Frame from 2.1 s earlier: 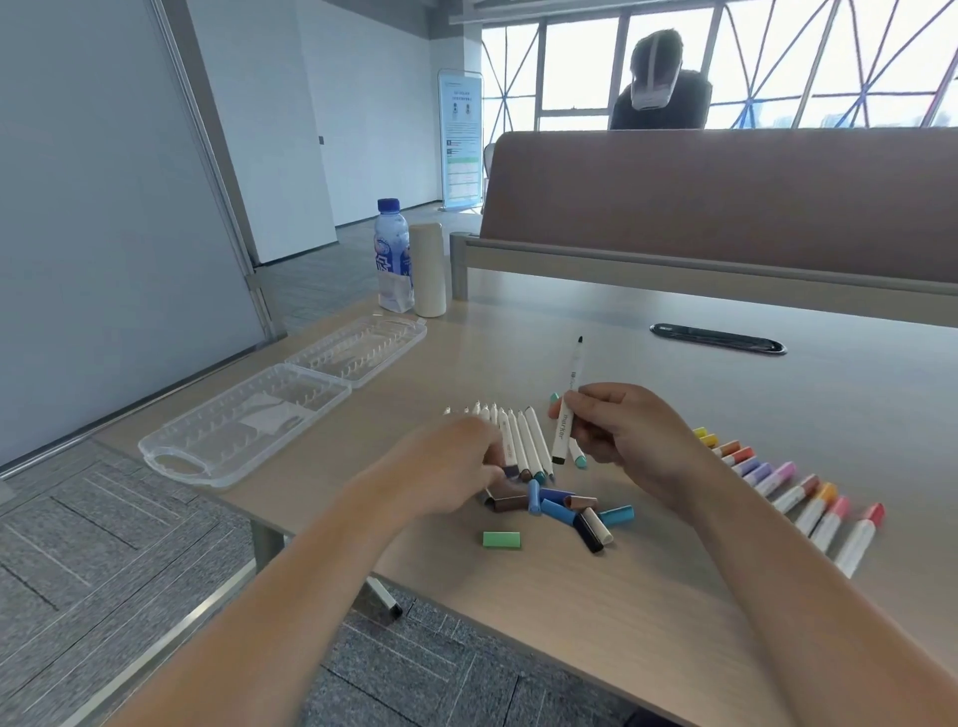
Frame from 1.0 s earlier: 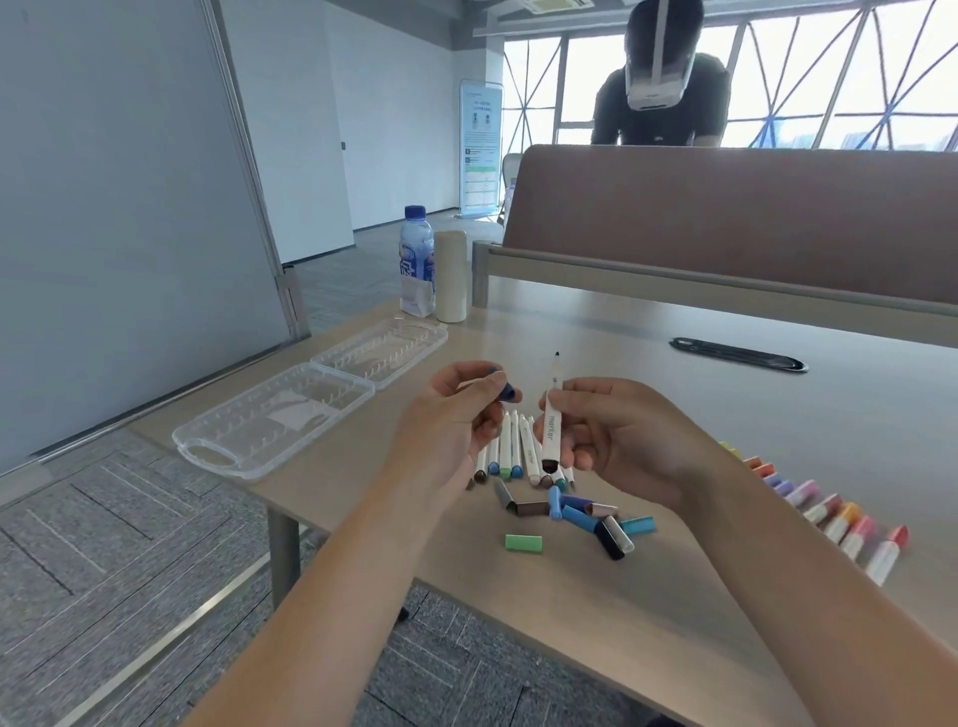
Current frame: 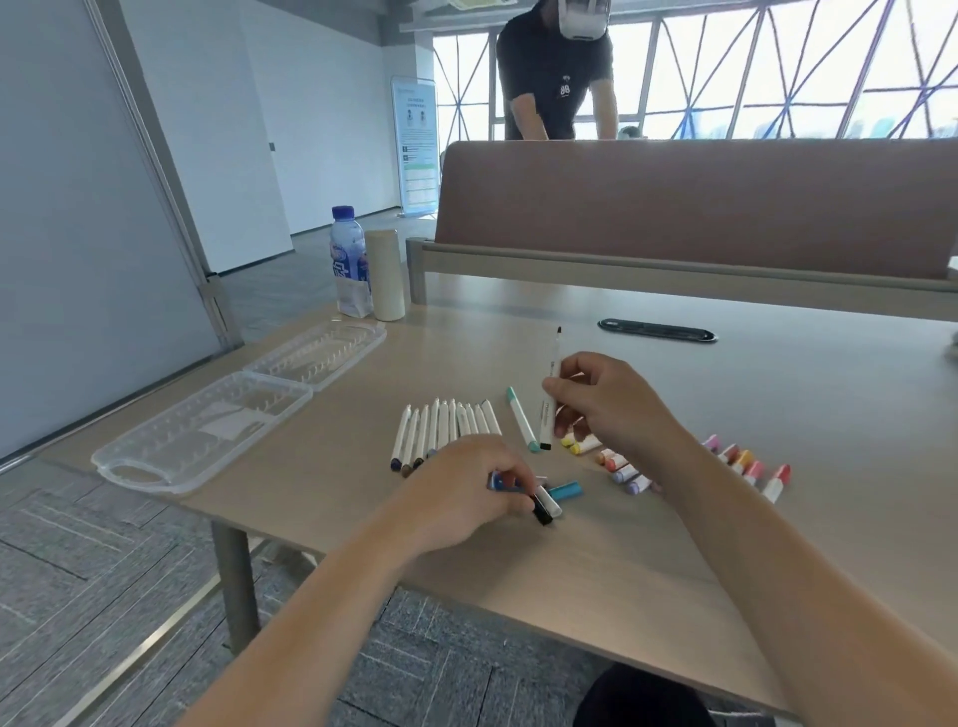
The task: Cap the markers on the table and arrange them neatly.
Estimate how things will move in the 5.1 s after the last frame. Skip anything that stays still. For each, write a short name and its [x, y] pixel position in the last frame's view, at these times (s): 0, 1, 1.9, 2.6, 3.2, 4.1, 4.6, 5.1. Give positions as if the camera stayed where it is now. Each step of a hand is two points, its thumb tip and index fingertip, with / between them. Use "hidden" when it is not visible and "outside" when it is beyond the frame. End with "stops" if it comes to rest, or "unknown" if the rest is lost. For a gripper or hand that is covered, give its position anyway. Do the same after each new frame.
white marker with black tip: [551, 390] [542, 409] [483, 452] [491, 433] [520, 399] [514, 424] stops
black marker cap: [539, 511] [486, 407] [441, 377] [466, 373] [504, 354] [500, 384] [498, 398] [498, 398]
white marker with blue tip: [493, 418] [493, 418] [493, 418] [493, 418] [493, 418] [488, 430] [494, 387] [558, 400]
left hand: [536, 498]/[535, 492] [479, 413]/[492, 405] [431, 372]/[438, 361] [459, 368]/[459, 364] [433, 376]/[450, 373] [419, 399]/[440, 406] [424, 401]/[443, 409] [471, 418]/[485, 428]
right hand: [547, 380]/[552, 393] [537, 397]/[538, 415] [470, 430]/[471, 447] [481, 409]/[468, 426] [513, 381]/[513, 391] [497, 410]/[504, 412] [497, 382]/[516, 394] [557, 389]/[555, 387]

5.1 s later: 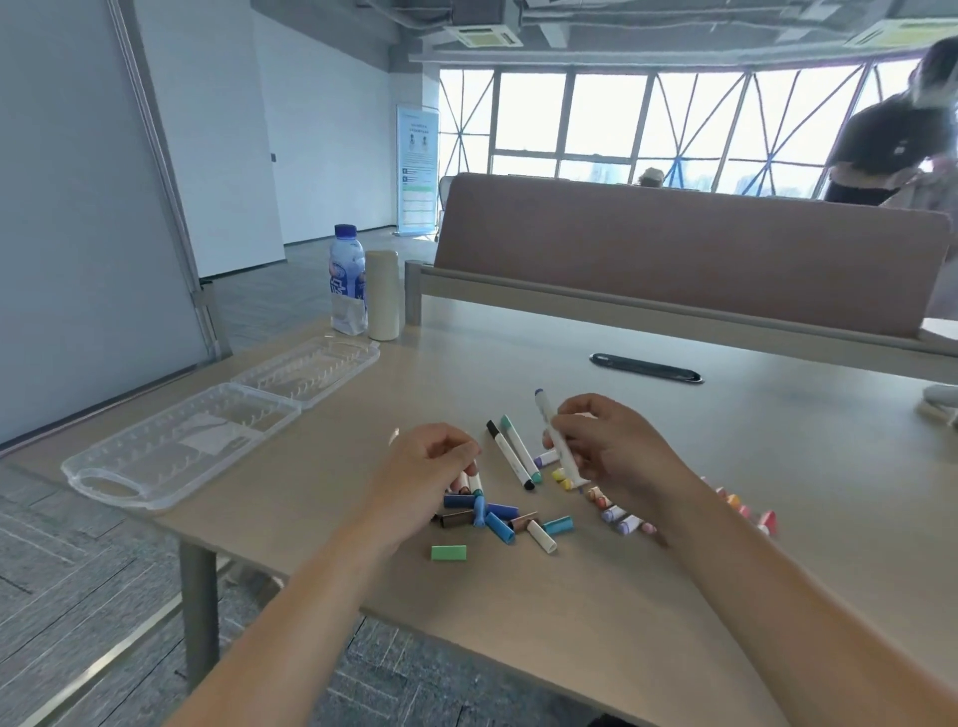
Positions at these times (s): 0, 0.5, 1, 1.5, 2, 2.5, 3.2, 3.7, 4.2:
white marker with blue tip: [558, 438] [561, 439] [555, 422] [555, 420] [501, 428] [467, 471] [470, 473] [473, 468] [491, 448]
blue marker cap: [503, 511] [503, 511] [513, 510] [508, 480] [438, 413] [428, 410] [452, 408] [447, 406] [467, 407]
left hand: [466, 448]/[479, 459] [493, 473]/[498, 482] [517, 499]/[506, 503] [509, 477]/[496, 486] [434, 420]/[447, 412] [413, 410]/[419, 405] [441, 398]/[456, 389] [435, 406]/[444, 395] [407, 418]/[422, 414]
right hand: [554, 423]/[551, 421] [553, 445]/[538, 424] [548, 429]/[544, 444] [544, 421]/[542, 439] [494, 431]/[485, 446] [456, 469]/[451, 455] [455, 457]/[453, 479] [463, 455]/[453, 461] [486, 439]/[490, 450]

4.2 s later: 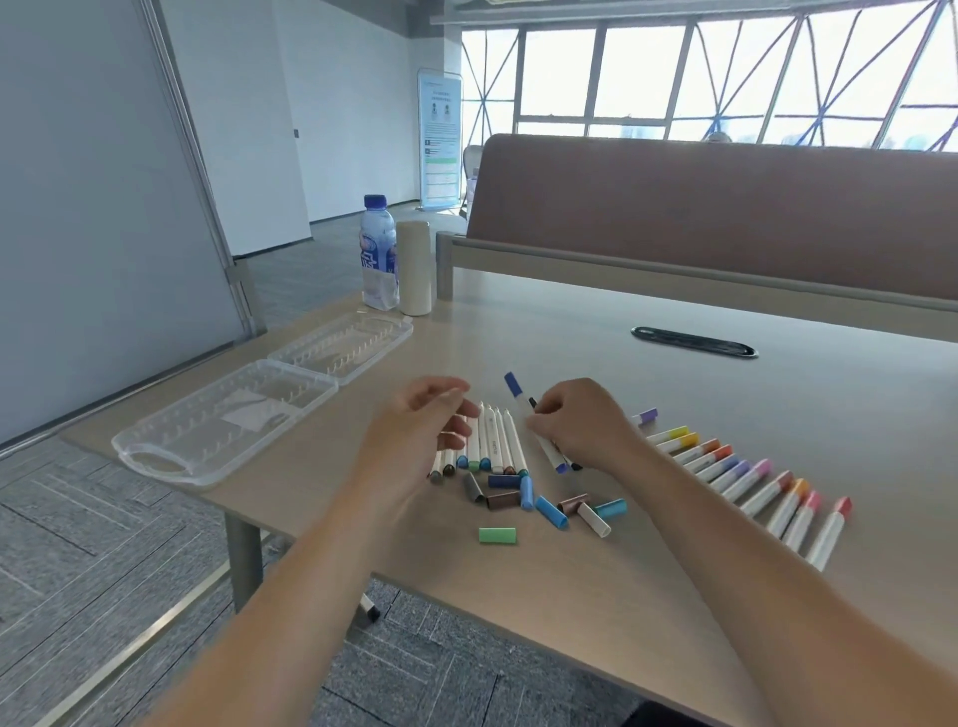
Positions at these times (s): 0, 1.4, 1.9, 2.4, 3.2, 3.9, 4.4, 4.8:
blue marker cap: [512, 384] [520, 404] stops
white marker with dark green tip: [515, 442] [596, 435] [579, 447] [539, 437] [546, 437] [556, 432] [542, 431] [535, 432]
light green marker cap: [497, 535] [497, 535] [497, 535] [497, 535] [500, 517] [487, 503] [472, 507] [472, 507]
left hand: [452, 395]/[467, 391] [536, 466]/[544, 472] [455, 455]/[472, 454] [417, 457]/[429, 447] [503, 514]/[497, 516] [486, 494]/[484, 492] [449, 459]/[457, 462] [450, 460]/[462, 463]
right hand: [533, 418]/[537, 429] [585, 432]/[588, 443] [574, 447]/[574, 451] [537, 436]/[542, 439] [539, 434]/[544, 437] [549, 426]/[555, 429] [536, 427]/[539, 429] [532, 432]/[530, 430]

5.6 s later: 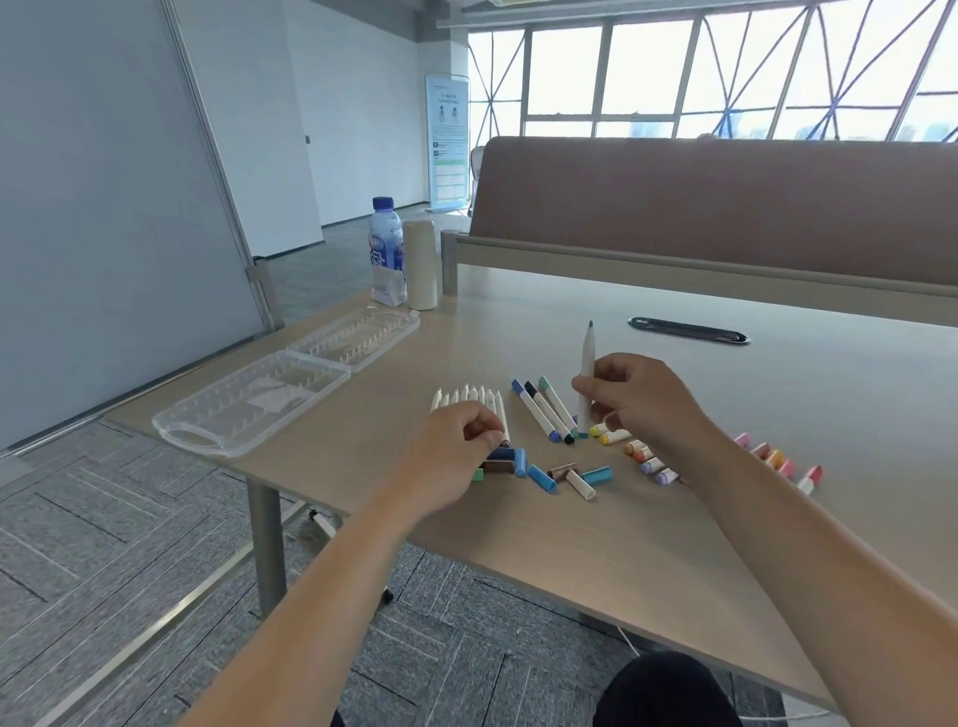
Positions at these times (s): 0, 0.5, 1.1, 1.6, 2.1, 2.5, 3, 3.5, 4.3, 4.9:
white marker with dark green tip: [585, 381] [558, 398] [541, 438] stops
white marker with teal end: [560, 406] hidden hidden [562, 410] [547, 408] [541, 394] [544, 415] [556, 410] [571, 403] [563, 415]
teal marker cap: [543, 384] [543, 384] [543, 382] [542, 381] [508, 366] [519, 376] [511, 380] [506, 385] [512, 398] [513, 406]
left hand: [495, 429]/[504, 430] [494, 411]/[506, 413] [487, 402]/[495, 407] [492, 393]/[500, 398] [499, 338]/[505, 354] [515, 354]/[516, 371] [507, 364]/[510, 380] [491, 377]/[496, 386] [495, 393]/[503, 392] [494, 404]/[504, 399]
right hand: [575, 377]/[580, 385] [548, 393]/[549, 391] [531, 410]/[550, 415] [553, 392]/[561, 394] [527, 391]/[532, 403] [529, 376]/[515, 405] [515, 372]/[508, 397] [504, 382]/[518, 400] [557, 382]/[558, 389] [551, 383]/[555, 396]

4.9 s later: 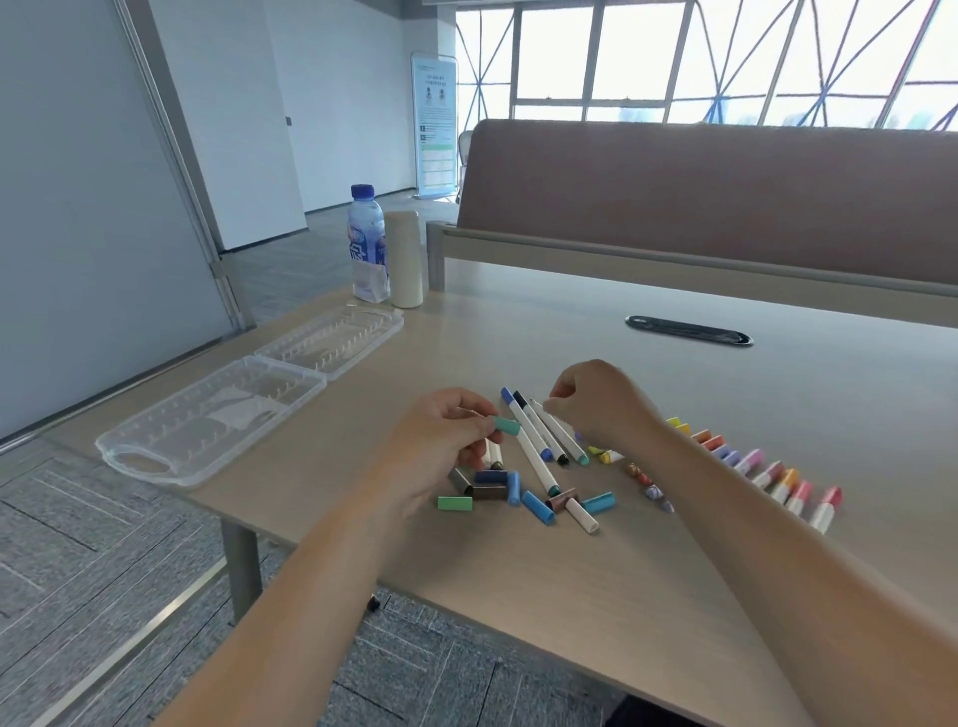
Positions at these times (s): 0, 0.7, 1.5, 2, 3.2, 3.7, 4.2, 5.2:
white marker with dark green tip: [536, 459] [518, 426] [509, 451] [507, 450] [513, 429] [527, 432] [529, 437] [522, 430]
teal marker cap: [506, 426] [466, 408] [451, 388] [461, 399] [462, 390] [479, 394] [472, 390] [429, 379]
left hand: [486, 424]/[496, 419] [444, 407]/[455, 401] [432, 386]/[444, 376] [442, 391]/[460, 381] [451, 379]/[448, 376] [462, 381]/[466, 376] [457, 380]/[459, 377] [415, 366]/[422, 365]
right hand: [548, 397]/[552, 411] [518, 435]/[537, 449] [502, 442]/[492, 452] [500, 447]/[490, 452] [489, 417]/[497, 438] [502, 420]/[509, 434] [499, 412]/[514, 449] [503, 420]/[517, 454]

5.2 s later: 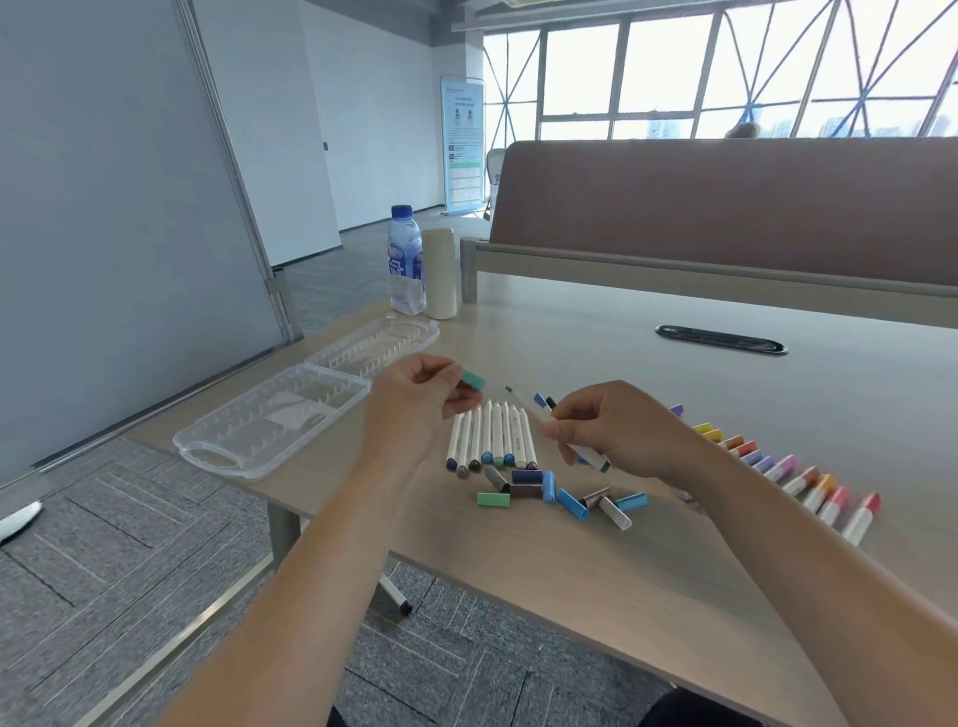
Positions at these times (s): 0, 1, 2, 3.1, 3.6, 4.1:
white marker with dark green tip: [557, 429] [548, 458] [558, 451] [564, 470] stops
teal marker cap: [472, 381] [469, 479] [469, 487] stops
white marker with brown tip: [528, 438] [528, 438] [528, 438] [532, 415] [571, 412] [542, 450]
dark brown marker cap: [525, 490] [525, 490] [525, 490] [525, 490] [535, 491] [497, 394]
left hand: [457, 370]/[464, 369] [459, 472]/[456, 471] [471, 429]/[473, 447] [493, 450]/[490, 455] [534, 481]/[526, 479] [484, 392]/[491, 381]
right hand: [539, 420]/[552, 452] [547, 447]/[562, 450] [551, 435]/[570, 444] [530, 416]/[548, 420] [564, 424]/[568, 426] [531, 443]/[533, 462]

